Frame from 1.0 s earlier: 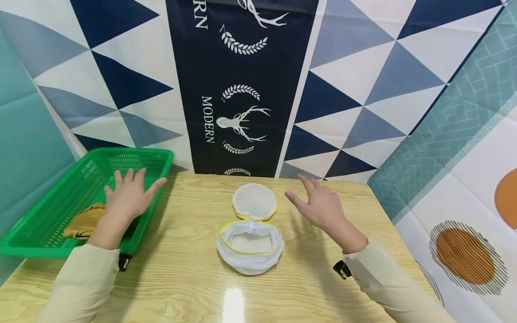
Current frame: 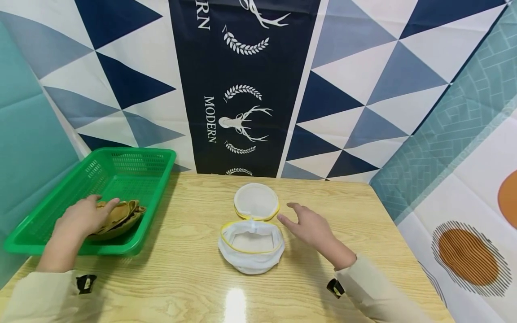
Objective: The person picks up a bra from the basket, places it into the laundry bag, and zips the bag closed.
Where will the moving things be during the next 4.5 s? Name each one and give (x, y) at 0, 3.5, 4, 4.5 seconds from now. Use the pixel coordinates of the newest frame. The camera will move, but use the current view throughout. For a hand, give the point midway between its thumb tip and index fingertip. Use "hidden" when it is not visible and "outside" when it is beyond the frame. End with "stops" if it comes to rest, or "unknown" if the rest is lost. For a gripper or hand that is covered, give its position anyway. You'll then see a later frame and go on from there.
mustard yellow bra: (116, 220) hidden hidden (111, 203)
right hand: (292, 210) (284, 234) stops

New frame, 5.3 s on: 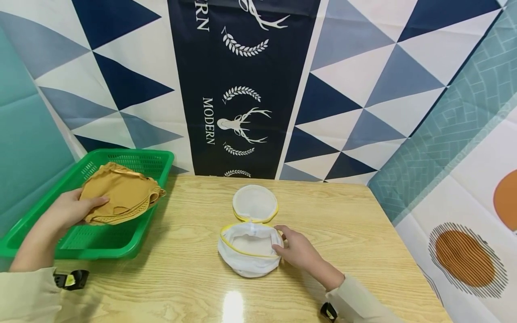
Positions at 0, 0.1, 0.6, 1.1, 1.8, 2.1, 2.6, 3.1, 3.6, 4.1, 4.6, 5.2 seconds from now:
mustard yellow bra: (121, 193) (124, 193) (139, 192) (158, 194) (186, 198) (197, 201) (212, 203) (218, 205) (227, 207) (237, 209) (246, 213) (249, 220)
left hand: (115, 195) (118, 194) (132, 191) (151, 190) (181, 191) (190, 193) (206, 192) (214, 192) (224, 191) (235, 192) (244, 196) (247, 203)

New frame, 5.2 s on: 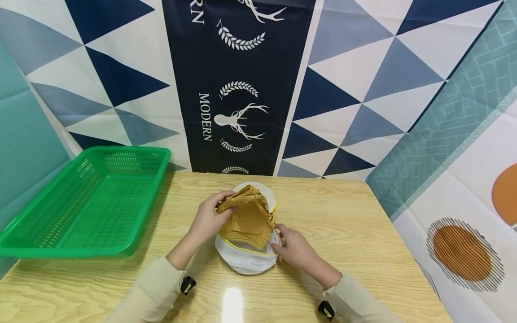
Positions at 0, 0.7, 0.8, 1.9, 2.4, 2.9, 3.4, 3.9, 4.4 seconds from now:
mustard yellow bra: (246, 217) (247, 222) (247, 222) (248, 228) (249, 228) (250, 229) (252, 230) stops
left hand: (245, 200) (244, 207) (244, 207) (247, 211) (250, 212) (251, 213) (255, 214) (256, 216) (258, 217)

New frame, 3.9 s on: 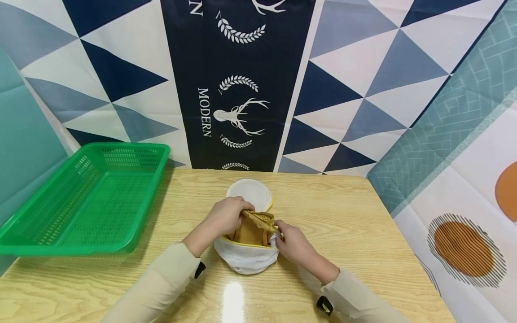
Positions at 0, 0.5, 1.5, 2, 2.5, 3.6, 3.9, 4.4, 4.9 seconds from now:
left hand: (257, 213) (259, 214) (264, 220) (264, 219) (256, 212) (234, 216) (236, 216) stops
right hand: (282, 231) (284, 234) (282, 228) (281, 227) (281, 226) (279, 226) (279, 226) (281, 226) (278, 220)

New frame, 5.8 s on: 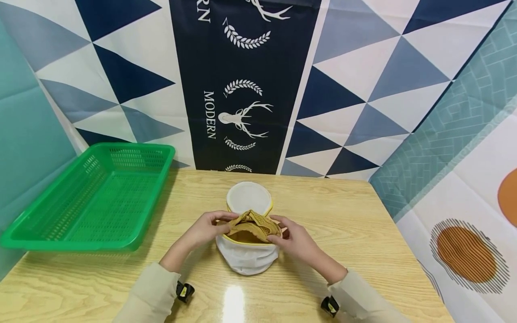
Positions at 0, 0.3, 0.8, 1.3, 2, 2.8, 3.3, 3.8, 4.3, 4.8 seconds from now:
mustard yellow bra: (250, 228) (250, 231) (250, 231) (249, 233) (249, 236) stops
left hand: (243, 222) (244, 228) (246, 227) (245, 226) (246, 230) (246, 232) (252, 233) (250, 239) stops
right hand: (276, 228) (280, 235) (280, 232) (277, 232) (276, 241) (272, 235) stops

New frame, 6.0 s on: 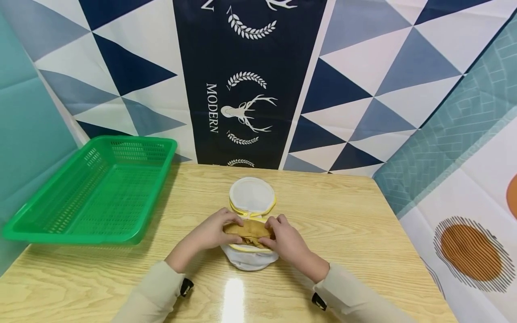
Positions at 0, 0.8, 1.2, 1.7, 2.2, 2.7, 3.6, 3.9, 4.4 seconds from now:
white mesh laundry bag with yellow zipper: (250, 256) (249, 253) (248, 254) (251, 256) (251, 255) (254, 251) (254, 249) (253, 248) (253, 244)
left hand: (251, 233) (240, 215) (255, 217) (261, 232) (258, 234) (257, 237) (258, 232) (258, 234) (252, 227)
right hand: (271, 236) (267, 235) (268, 238) (271, 235) (279, 236) (282, 225) (277, 220) (276, 229) (280, 223)

